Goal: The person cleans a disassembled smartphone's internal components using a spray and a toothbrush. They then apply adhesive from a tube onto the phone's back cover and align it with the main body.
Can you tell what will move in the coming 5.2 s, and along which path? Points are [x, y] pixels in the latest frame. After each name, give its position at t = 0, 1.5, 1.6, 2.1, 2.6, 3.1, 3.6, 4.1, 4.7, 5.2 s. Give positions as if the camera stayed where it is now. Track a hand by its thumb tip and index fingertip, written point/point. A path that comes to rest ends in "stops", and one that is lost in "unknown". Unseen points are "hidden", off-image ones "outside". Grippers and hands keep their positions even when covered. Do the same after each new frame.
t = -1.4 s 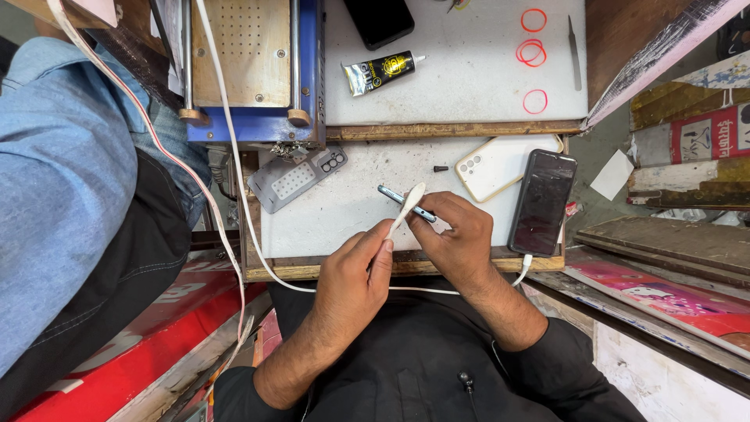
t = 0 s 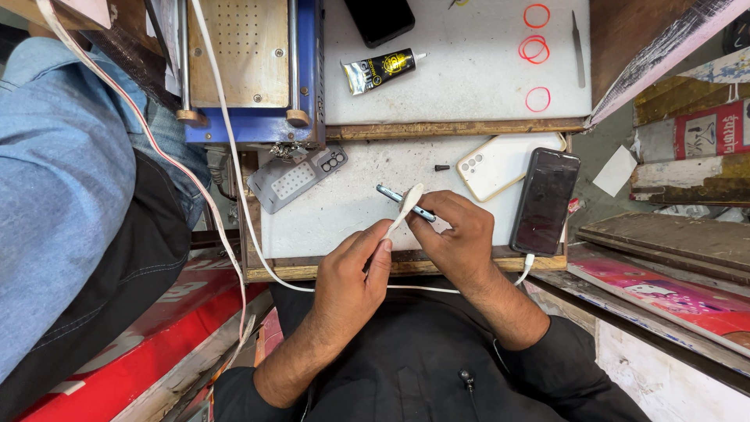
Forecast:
white toothbrush: [389, 231] [371, 241] [342, 232] [316, 241] [318, 248] [320, 252] [322, 257] stops
opened light blue smartphone body: [407, 204] [418, 201] [418, 211] [422, 222] [422, 223] [420, 222] [411, 222] stops
left hand: [388, 243]/[388, 221] [374, 255]/[385, 239] [344, 239]/[348, 221] [333, 234]/[328, 217] [347, 236]/[346, 227] [357, 238]/[356, 219] [401, 245]/[398, 238] [402, 239]/[398, 233] [407, 247]/[406, 241] [405, 244]/[408, 236]
right hand: [412, 213]/[413, 202] [417, 210]/[419, 194] [417, 218]/[418, 201] [421, 229]/[426, 214] [420, 233]/[424, 218] [416, 231]/[419, 218] [419, 234]/[410, 218] stops

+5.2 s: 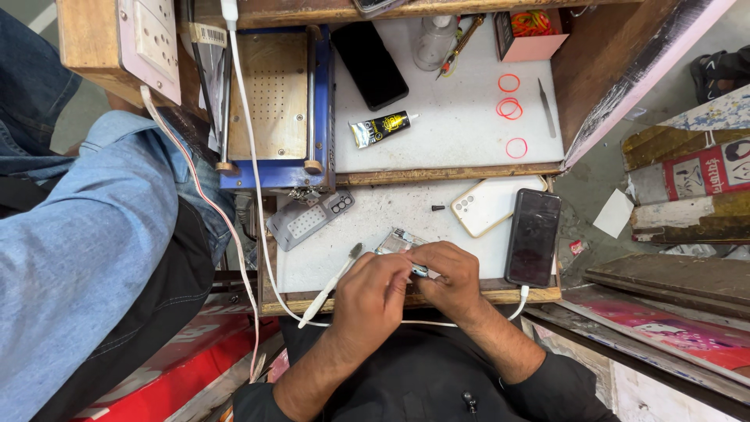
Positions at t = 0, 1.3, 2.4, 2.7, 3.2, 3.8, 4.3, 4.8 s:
white toothbrush: [329, 286] [329, 286] [329, 286] [322, 270] [308, 260] [315, 269] stops
left hand: [402, 271]/[403, 263] [342, 56]/[342, 54] [341, 274]/[329, 252] [326, 274]/[324, 258] [313, 260]/[312, 243] [413, 282]/[423, 275] [397, 274]/[415, 286] [394, 284]/[414, 296]
right hand: [418, 270]/[407, 252] [414, 260]/[410, 246] [416, 263]/[404, 254] [396, 279]/[379, 257] [439, 253]/[441, 227] [499, 282]/[471, 230] [440, 338]/[423, 296] [417, 352]/[398, 337]

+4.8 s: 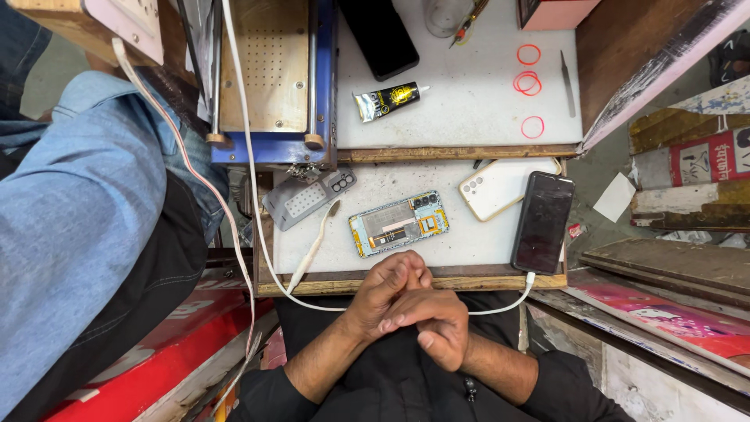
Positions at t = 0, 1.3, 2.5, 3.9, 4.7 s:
white toothbrush: [312, 249] [307, 247] [464, 87] stops
gray phone back cover: [308, 196] [308, 196] [316, 195] [473, 240] [470, 208]
black and yellow adhesive tube: [388, 101] [388, 101] [388, 101] [401, 107] [379, 249]
left hand: [395, 265]/[416, 277] [313, 260]/[299, 237] [312, 235]/[298, 200] [401, 121]/[398, 89] [373, 262]/[371, 255]
right hand: [422, 336]/[401, 321] [549, 271]/[536, 278] [517, 360]/[526, 362] [474, 256]/[468, 236] [466, 233]/[475, 208]

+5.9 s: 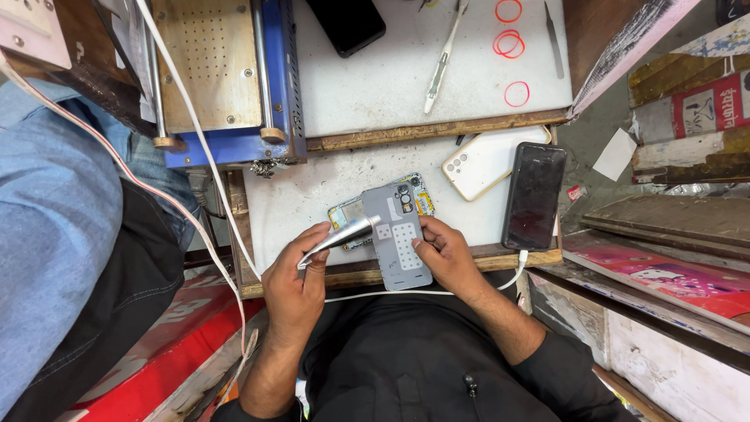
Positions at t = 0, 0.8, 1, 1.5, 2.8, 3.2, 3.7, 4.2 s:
black and yellow adhesive tube: [337, 238] [346, 219] [350, 219] [346, 221] [336, 222] [336, 225] [341, 231] [345, 234]
left hand: [326, 246]/[324, 231] [326, 230]/[328, 216] [326, 229]/[331, 213] [323, 231]/[326, 215] [316, 239]/[314, 221] [315, 241]/[314, 224] [323, 243]/[320, 228] [324, 248]/[324, 230]

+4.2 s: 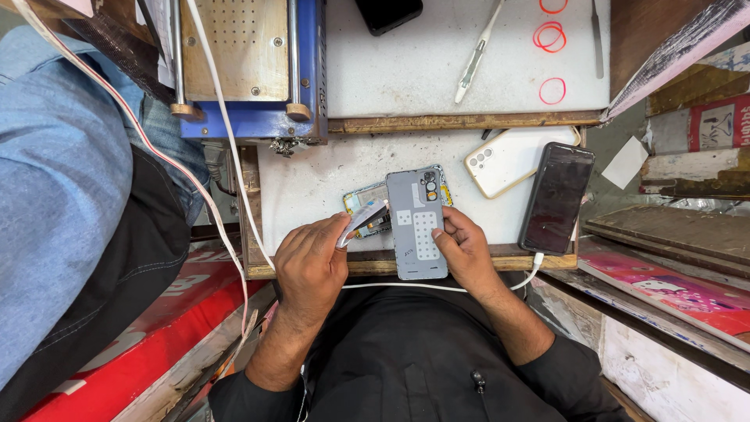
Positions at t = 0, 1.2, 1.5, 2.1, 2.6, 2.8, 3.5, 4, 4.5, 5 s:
gray phone back cover: [417, 224] [424, 216] [426, 212] [431, 207] [436, 203] [436, 203] [437, 202] [437, 203] [428, 210] [423, 217]
black and yellow adhesive tube: [361, 220] [370, 235] [370, 239] [371, 248] [370, 258] [369, 261] [362, 262] [363, 246] [365, 231] [364, 216]
left hand: [340, 232]/[343, 214] [354, 244]/[352, 229] [357, 248]/[354, 233] [356, 258]/[354, 243] [348, 270]/[353, 253] [348, 272]/[352, 256] [348, 272]/[347, 257] [352, 256]/[345, 241] [355, 239]/[349, 225] [351, 226]/[346, 212]
right hand: [436, 232]/[426, 213] [440, 224]/[432, 203] [443, 222]/[435, 200] [446, 219]/[442, 195] [450, 216]/[445, 193] [450, 216]/[446, 193] [449, 217]/[446, 195] [447, 219]/[446, 198] [440, 223]/[437, 205] [438, 229]/[432, 209]

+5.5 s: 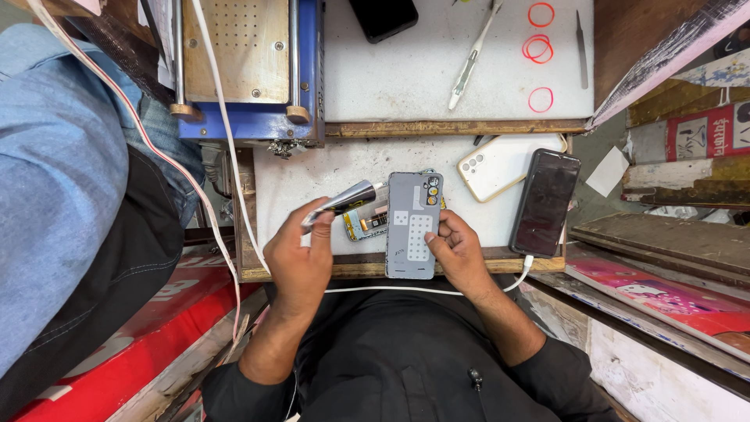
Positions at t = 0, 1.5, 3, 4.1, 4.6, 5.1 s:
gray phone back cover: [414, 225] [405, 235] [403, 237] [405, 235] [408, 233] [421, 218]
black and yellow adhesive tube: [345, 202] [392, 209] [400, 216] [403, 233] [403, 245] [405, 251]
left hand: [329, 213]/[322, 200] [376, 226]/[368, 209] [384, 230]/[378, 213] [387, 243]/[384, 226] [385, 254]/[381, 237] [389, 261]/[385, 245]
right hand: [430, 236]/[422, 219] [415, 249]/[413, 217] [412, 250]/[411, 219] [414, 251]/[412, 227] [418, 249]/[415, 215] [453, 222]/[433, 206]

